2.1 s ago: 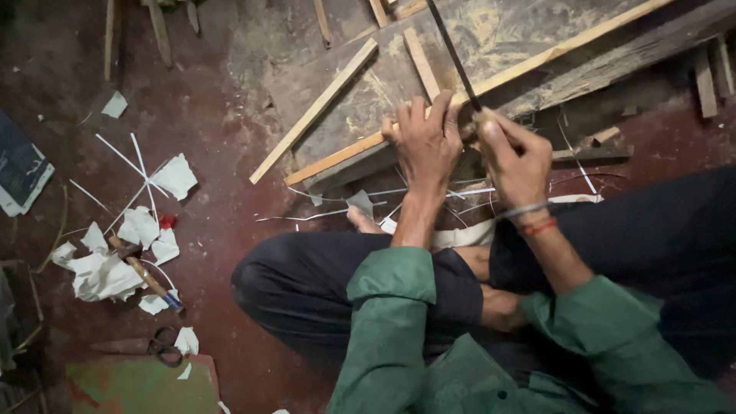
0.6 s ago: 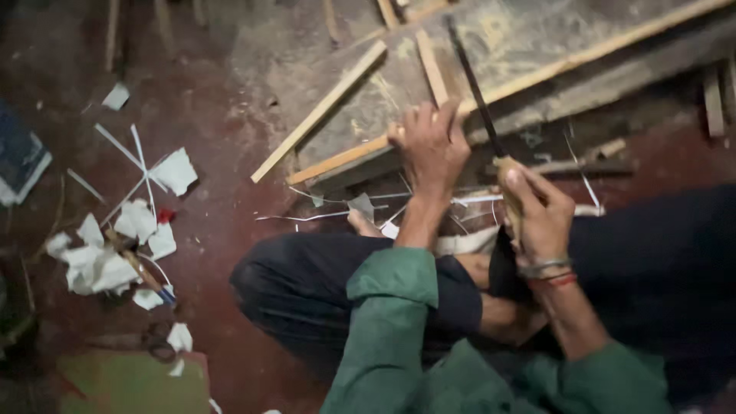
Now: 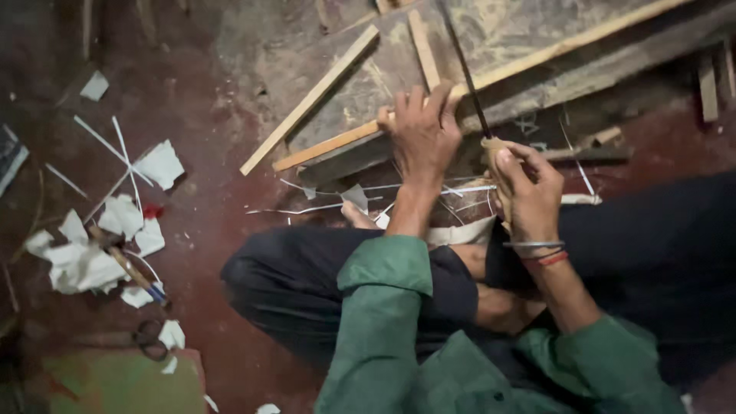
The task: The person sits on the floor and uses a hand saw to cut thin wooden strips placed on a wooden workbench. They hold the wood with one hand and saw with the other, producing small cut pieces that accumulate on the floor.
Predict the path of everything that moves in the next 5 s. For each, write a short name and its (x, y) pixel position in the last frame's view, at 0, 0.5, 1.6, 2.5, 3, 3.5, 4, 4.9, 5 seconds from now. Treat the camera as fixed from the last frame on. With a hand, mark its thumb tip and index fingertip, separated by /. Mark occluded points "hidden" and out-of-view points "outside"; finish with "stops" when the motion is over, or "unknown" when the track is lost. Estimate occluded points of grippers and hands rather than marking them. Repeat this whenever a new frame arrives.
hand saw with wrapped handle: (481, 117) (467, 77) (474, 91) (462, 93) (481, 126) (481, 113) (454, 92) (463, 83) (473, 96)
long wooden strip: (541, 58) (518, 60) (529, 72) (512, 79) (539, 86) (538, 66) (510, 76) (518, 67) (522, 63)
orange-tinted wooden strip piece: (357, 135) (358, 128) (359, 133) (355, 146) (364, 147) (359, 130) (350, 143) (351, 135) (352, 128)
left hand: (450, 93)/(446, 77) (453, 113)/(452, 100) (449, 116)/(447, 98) (450, 124)/(449, 112) (445, 106)/(445, 89) (449, 106)/(448, 87) (447, 115)/(445, 102) (452, 105)/(451, 95) (454, 106)/(452, 89)
right hand: (497, 142)/(492, 134) (487, 118)/(486, 120) (485, 131)/(487, 114) (478, 121)/(478, 124) (493, 141)/(490, 134) (489, 129)/(489, 129) (480, 131)/(481, 138) (485, 123)/(487, 124) (487, 127)/(485, 127)

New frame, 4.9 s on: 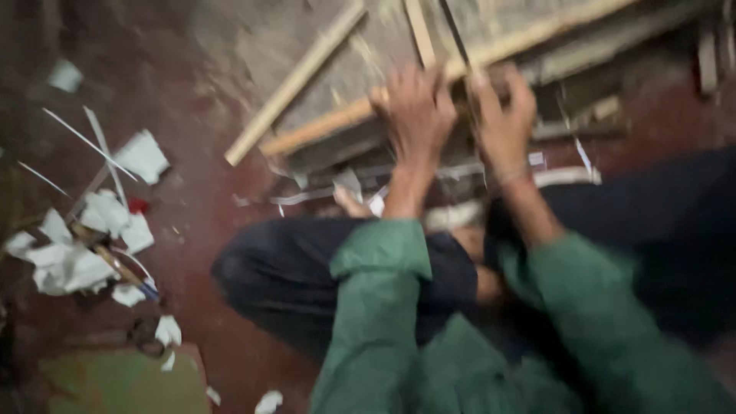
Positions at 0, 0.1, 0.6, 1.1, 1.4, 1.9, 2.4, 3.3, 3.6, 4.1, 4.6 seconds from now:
hand saw with wrapped handle: (465, 58) (475, 71) (457, 67) (474, 97) (477, 89) (478, 81) (458, 67) (466, 66) (466, 51) (481, 82) (482, 111)
long wooden strip: (523, 39) (529, 34) (503, 50) (544, 44) (548, 36) (536, 32) (504, 51) (516, 46) (508, 32) (537, 53) (559, 37)
orange-tinted wooden strip piece: (345, 116) (345, 108) (345, 122) (350, 123) (347, 110) (351, 105) (346, 119) (352, 113) (349, 100) (359, 117) (354, 117)
left hand: (452, 82)/(451, 70) (454, 82)/(452, 64) (445, 88)/(441, 78) (440, 86)/(436, 65) (438, 73)/(435, 53) (449, 78)/(449, 59) (450, 107)/(449, 93) (449, 100)/(450, 83) (449, 95)/(450, 78) (447, 88)/(445, 74) (444, 72)/(441, 55)
right hand: (488, 101)/(489, 101) (490, 105)/(487, 105) (482, 106)/(487, 110) (484, 125)/(482, 127) (487, 115)/(485, 116) (494, 101)/(497, 104) (481, 113)/(488, 109) (486, 110)/(481, 112) (493, 113)/(504, 112) (489, 109)/(488, 116) (495, 110)/(497, 105)

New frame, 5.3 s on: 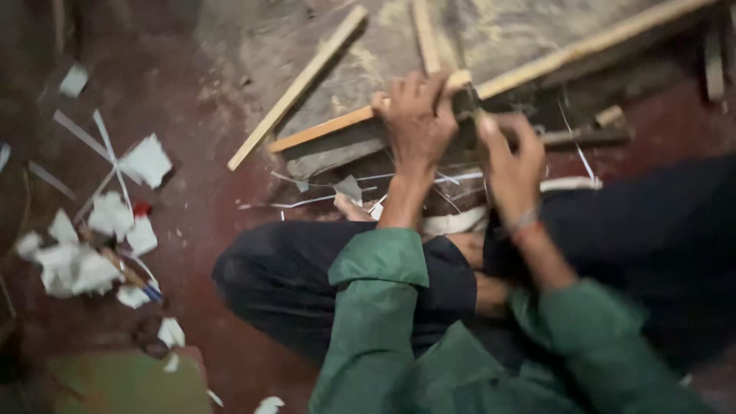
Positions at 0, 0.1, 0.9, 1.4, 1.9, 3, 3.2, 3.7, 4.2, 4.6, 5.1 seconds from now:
hand saw with wrapped handle: (474, 101) (476, 83) (526, 125) (615, 64) (483, 30) (633, 69) (638, 84) (634, 90) (635, 98) (640, 100) (640, 85)
long wooden strip: (592, 46) (592, 46) (592, 46) (592, 46) (638, 7) (508, 52) stops
orange-tinted wooden strip piece: (359, 116) (355, 107) (316, 91) outside outside outside outside outside hidden hidden hidden
medium pale wooden strip: (297, 87) (297, 87) (297, 87) (290, 97) (291, 90) (490, 175) (501, 175) (498, 173) (496, 154) (493, 150) (487, 128)
left hand: (446, 93)/(443, 79) (446, 89)/(442, 74) (378, 86)/(413, 52) (357, 75)/(334, 41) (301, 88)/(296, 69) (467, 171)/(494, 136) (480, 173)/(502, 138) (488, 164)/(506, 127) (377, 168)/(364, 158) (388, 173)/(371, 150) (383, 144)/(350, 142)
right hand: (483, 127)/(481, 127) (498, 128)/(495, 127) (549, 175)/(535, 166) (561, 130)/(590, 104) (548, 60)/(559, 34) (590, 113)/(573, 98) (591, 117)/(578, 102) (590, 108)/(593, 104) (605, 98)/(605, 81) (624, 90)/(615, 74) (614, 68)/(616, 50)

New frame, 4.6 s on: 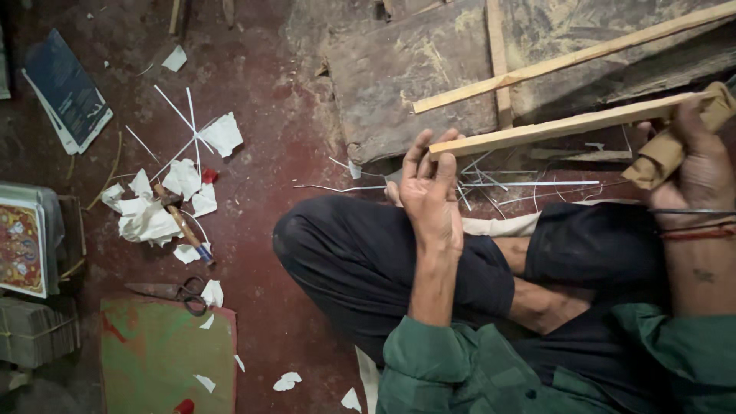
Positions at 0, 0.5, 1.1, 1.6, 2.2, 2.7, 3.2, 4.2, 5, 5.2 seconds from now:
hand saw with wrapped handle: (704, 115) (706, 98) (703, 63) (658, 52) (611, 25) (641, 10) (632, 22) (631, 21) (626, 26) (622, 22)
long wooden strip: (575, 59) (575, 59) (575, 59) (536, 56) (523, 57) (533, 53) (535, 55) (542, 48) (554, 48) (553, 45)
medium pale wooden strip: (563, 125) (561, 106) (546, 74) (517, 77) (498, 67) (491, 69) (495, 71) (502, 65) stops
left hand: (445, 157)/(430, 137) (442, 132)/(408, 132) (440, 89)/(406, 83) (426, 91)/(398, 87) (426, 87)/(398, 84) (430, 82)/(405, 81) (427, 86)/(402, 80) (423, 90)/(403, 82) (409, 94)/(401, 85) (409, 96)/(399, 86)
right hand: (689, 103)/(679, 90) (680, 79)/(683, 65) (657, 55)/(664, 46) (618, 70)/(650, 38) (598, 53)/(595, 19) (611, 39)/(613, 13) (598, 59)/(609, 30) (607, 51)/(621, 30) (607, 61)/(628, 31) (605, 61)/(627, 28)

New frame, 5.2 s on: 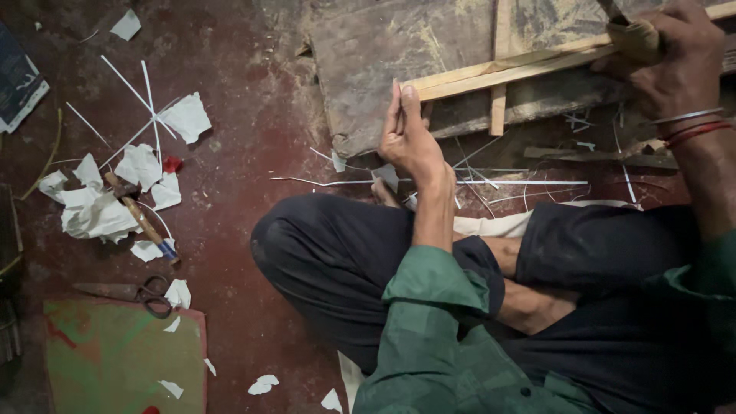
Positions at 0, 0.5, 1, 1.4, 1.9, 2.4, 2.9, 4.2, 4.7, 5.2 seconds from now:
hand saw with wrapped handle: (628, 32) (637, 30) (616, 40) (589, 50) (551, 80) (503, 125) (528, 122) (528, 41) (524, 43) (627, 67)
long wooden strip: (558, 51) (555, 50) (575, 57) (560, 58) (601, 57) (572, 60) (564, 61) (543, 56) (536, 56) (543, 60)
medium pale wooden strip: (512, 75) (516, 74) (524, 82) (481, 86) (462, 95) (457, 98) (447, 103) (430, 106) stops
short wooden stick: (501, 58) (501, 58) (501, 58) (501, 58) (501, 58) (482, 68) (488, 25) stops
left hand: (408, 95)/(396, 83) (432, 98)/(398, 82) (488, 101)/(474, 60) (468, 102)/(476, 71) (422, 114)/(443, 78) (418, 122)/(435, 88) (411, 125)/(428, 86) (512, 96)/(503, 62) (517, 88)/(514, 57) (503, 95)/(517, 58)
right hand: (606, 70)/(633, 38) (611, 68)/(634, 43) (604, 73)/(625, 45) (582, 77)/(593, 51) (524, 110)/(544, 89) (490, 134)/(512, 116) (516, 126)/(543, 106) (549, 77)/(562, 45) (562, 77)/(560, 42) (633, 89)/(598, 86)

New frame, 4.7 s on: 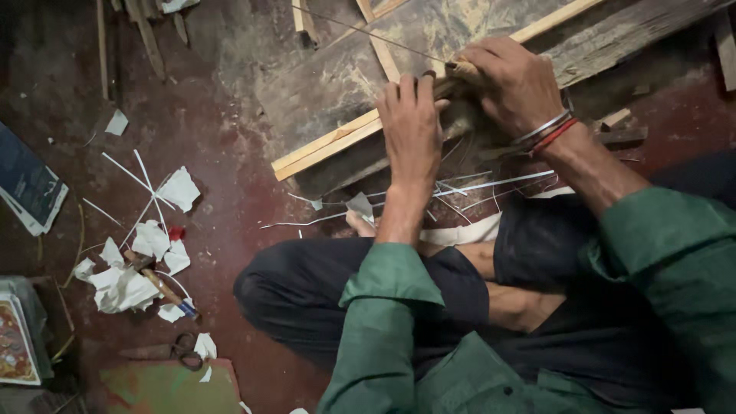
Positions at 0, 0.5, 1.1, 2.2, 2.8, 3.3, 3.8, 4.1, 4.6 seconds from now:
hand saw with wrapped handle: (435, 60) (530, 62) (471, 85) (470, 92) (476, 101) (498, 104) (465, 72) (469, 82) (469, 88)
right hand: (481, 81)/(465, 52) (536, 84)/(514, 83) (490, 110)/(486, 109) (482, 114)/(480, 119) (485, 123)/(486, 131) (497, 132)/(504, 120) (471, 99)/(481, 89) (479, 115)/(488, 94) (472, 115)/(489, 88)

